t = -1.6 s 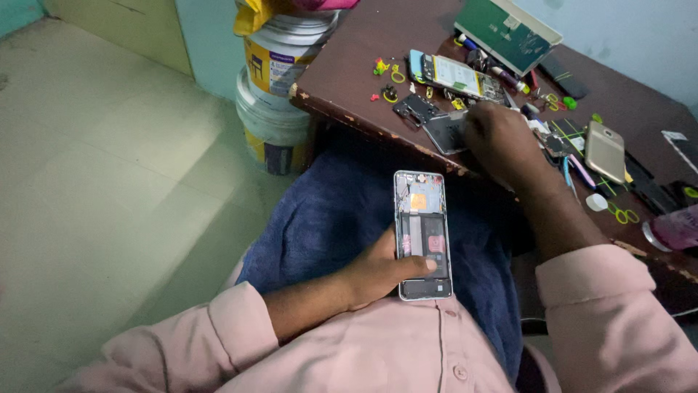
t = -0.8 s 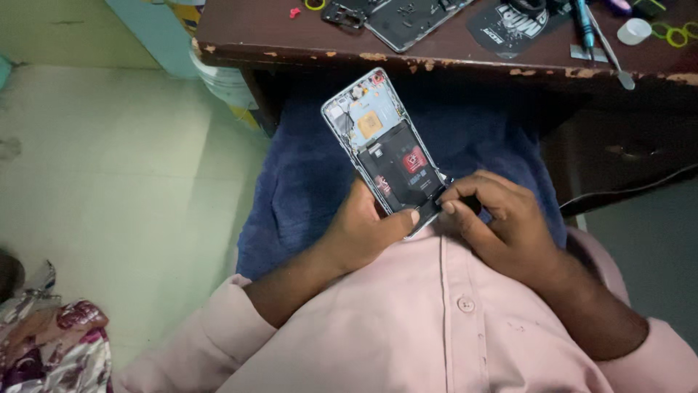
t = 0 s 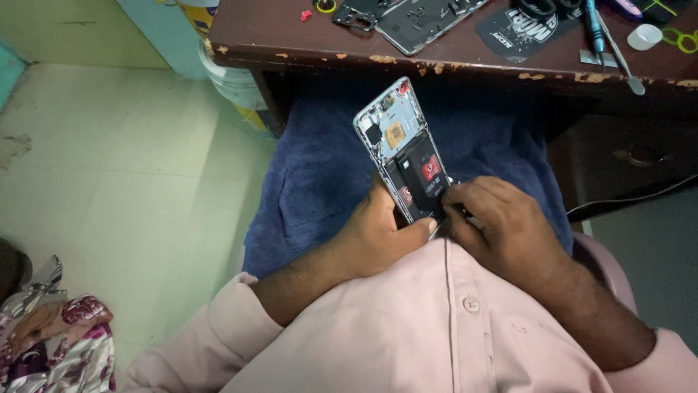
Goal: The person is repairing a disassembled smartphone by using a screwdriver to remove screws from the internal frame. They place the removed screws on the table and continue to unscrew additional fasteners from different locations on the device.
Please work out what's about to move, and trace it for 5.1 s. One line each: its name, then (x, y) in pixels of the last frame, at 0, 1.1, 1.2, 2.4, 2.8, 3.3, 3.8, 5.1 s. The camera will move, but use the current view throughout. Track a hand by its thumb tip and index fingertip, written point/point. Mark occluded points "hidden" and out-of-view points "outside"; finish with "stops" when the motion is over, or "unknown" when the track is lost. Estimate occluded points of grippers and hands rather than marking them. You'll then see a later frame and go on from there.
opened smartphone with black battery: (406, 156) (397, 162) (396, 165) (404, 176) (416, 181) (412, 186) (411, 186) (404, 182)
teal precision screwdriver: (594, 24) (594, 24) (594, 24) outside (543, 151) (513, 200) (504, 215) (494, 233)
left hand: (428, 226)/(417, 170) (432, 223)/(432, 192) (431, 221)/(429, 185) (422, 226)/(431, 188) (429, 232)/(440, 187) (427, 235)/(437, 193) (424, 235)/(437, 189) (410, 215)/(424, 187)
right hand: (448, 217)/(450, 201) (443, 209)/(458, 202) (438, 213)/(453, 205) (639, 48)/(655, 24) (539, 172)/(609, 102) (500, 211)/(580, 147) (491, 229)/(566, 169) (506, 242)/(487, 200)

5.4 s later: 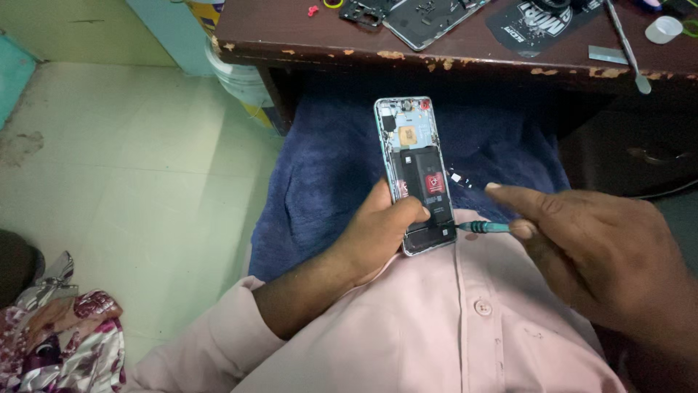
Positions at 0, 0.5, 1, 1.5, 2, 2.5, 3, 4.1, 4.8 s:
opened smartphone with black battery: (416, 176) (403, 163) (380, 152) (381, 152) (379, 151) (375, 149) (372, 148) (377, 164) (372, 168)
teal precision screwdriver: (502, 227) (498, 222) (467, 216) (473, 216) (465, 214) (471, 209) (461, 211) (532, 103) (500, 56)
left hand: (422, 211)/(442, 174) (400, 200)/(422, 175) (385, 200)/(417, 152) (382, 216)/(417, 145) (379, 218)/(414, 140) (379, 216)/(412, 135) (380, 216)/(406, 137) (385, 179)/(412, 143) (380, 172)/(405, 149)
right hand: (512, 235)/(498, 188) (518, 243)/(498, 190) (487, 243)/(461, 196) (483, 221)/(474, 187) (481, 227)/(462, 195) (482, 216)/(471, 183) (474, 227)/(464, 193) (529, 46)/(536, 5) (440, 4)/outside

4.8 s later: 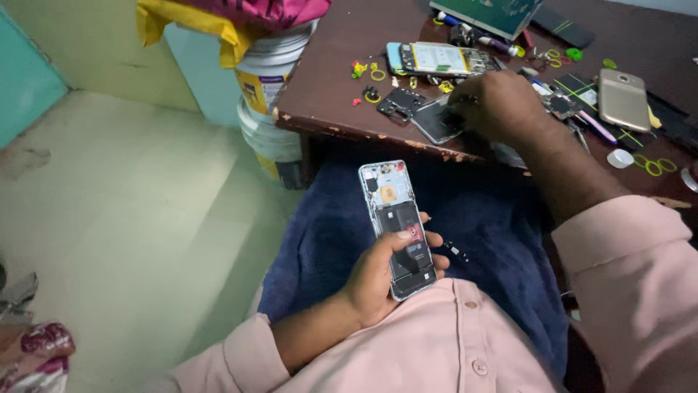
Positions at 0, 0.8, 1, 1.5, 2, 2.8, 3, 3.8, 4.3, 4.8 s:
teal precision screwdriver: (509, 159) (485, 119) (499, 238) (496, 290) (483, 301) (518, 283) (533, 298) (575, 291) (517, 291) (507, 291)
left hand: (406, 233)/(426, 218) (382, 220)/(419, 215) (380, 219)/(422, 214) (389, 220)/(432, 219) (402, 226)/(432, 223) (386, 221)/(434, 222) (390, 230)/(430, 219) (392, 232)/(427, 221) (395, 233)/(428, 222) (396, 236)/(427, 222)
right hand: (460, 112)/(455, 104) (468, 123)/(472, 113) (479, 245)/(481, 242) (465, 290)/(464, 281) (452, 302)/(459, 289) (540, 262)/(527, 251) (562, 268)/(570, 264) (578, 265)/(613, 269) (512, 282)/(561, 279) (503, 286)/(542, 281)

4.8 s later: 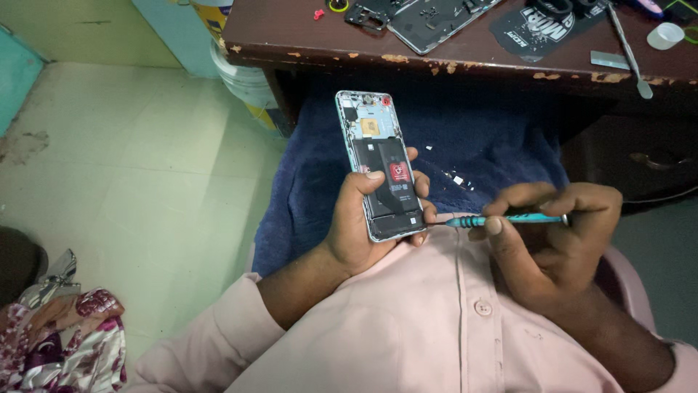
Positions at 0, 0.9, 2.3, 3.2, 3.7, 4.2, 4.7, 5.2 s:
opened smartphone with black battery: (381, 166) (386, 166) (383, 167) (382, 165) (379, 166) (378, 162) (366, 161) (381, 165)
teal precision screwdriver: (504, 219) (487, 224) (482, 228) (482, 225) (480, 225) (471, 223) (486, 218) (486, 226)
left hand: (373, 172)/(413, 152) (385, 179)/(417, 156) (380, 178)/(414, 155) (382, 177)/(412, 153) (378, 178)/(410, 153) (379, 179)/(407, 150) (368, 177)/(398, 141) (377, 181)/(415, 151)
right hand: (500, 215)/(545, 204) (502, 220)/(489, 190) (497, 235)/(482, 196) (506, 229)/(489, 194) (495, 235)/(475, 191) (484, 225)/(474, 196) (493, 224)/(496, 176) (461, 242)/(492, 201)

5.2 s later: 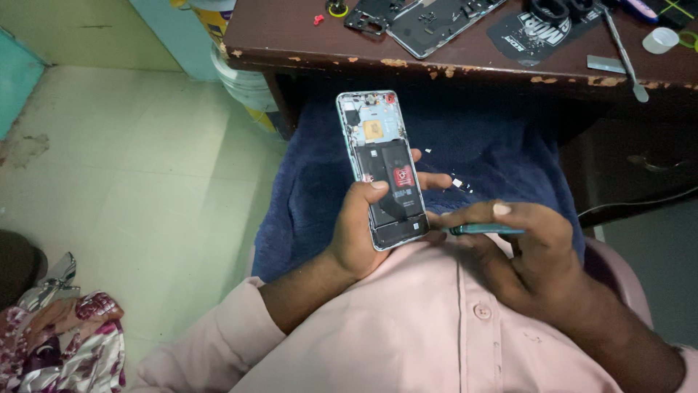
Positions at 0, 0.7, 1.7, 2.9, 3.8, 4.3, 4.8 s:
teal precision screwdriver: (486, 229) (491, 227) (496, 220) outside outside (418, 208) (397, 235)
left hand: (378, 185)/(416, 155) (377, 183)/(415, 150) (379, 186)/(415, 154) (368, 173)/(399, 154) (356, 164)/(398, 161) (345, 156)/(402, 159) (354, 160)/(415, 169)
right hand: (461, 245)/(492, 205) (466, 238)/(501, 204) (462, 233)/(505, 191) (465, 19)/(469, 9) (432, 30)/(452, 12) (411, 221)/(404, 216) (391, 248)/(382, 235)

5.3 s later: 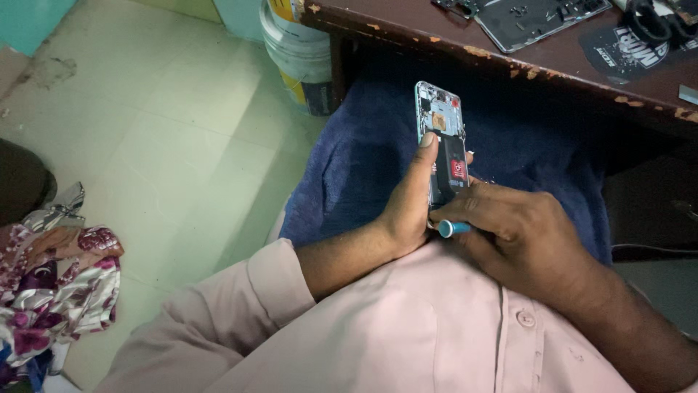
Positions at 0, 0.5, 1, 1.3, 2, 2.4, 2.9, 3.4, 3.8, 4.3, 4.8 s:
opened smartphone with black battery: (443, 156) (439, 160) (441, 157) (450, 156) (506, 178) (506, 180) (505, 181) (497, 169) (486, 162) stops
teal precision screwdriver: (455, 228) (463, 234) (462, 242) (584, 228) (609, 243) (600, 248) (595, 247) (562, 258) (555, 248) stops
left hand: (422, 138)/(471, 158) (416, 137)/(469, 157) (422, 138)/(471, 160) (429, 136)/(482, 156) (498, 152)/(531, 192) (502, 153)/(533, 190) (500, 155)/(531, 191) (494, 155)/(519, 177) (470, 145)/(504, 169) stops
right hand: (455, 237)/(439, 217) (460, 239)/(441, 216) (455, 249)/(441, 223) (578, 214)/(536, 210) (566, 250)/(671, 212) (560, 253)/(653, 214) (562, 253)/(651, 217) (601, 257)/(593, 235) (589, 254)/(580, 212) (583, 258)/(571, 215) (572, 252)/(564, 213)

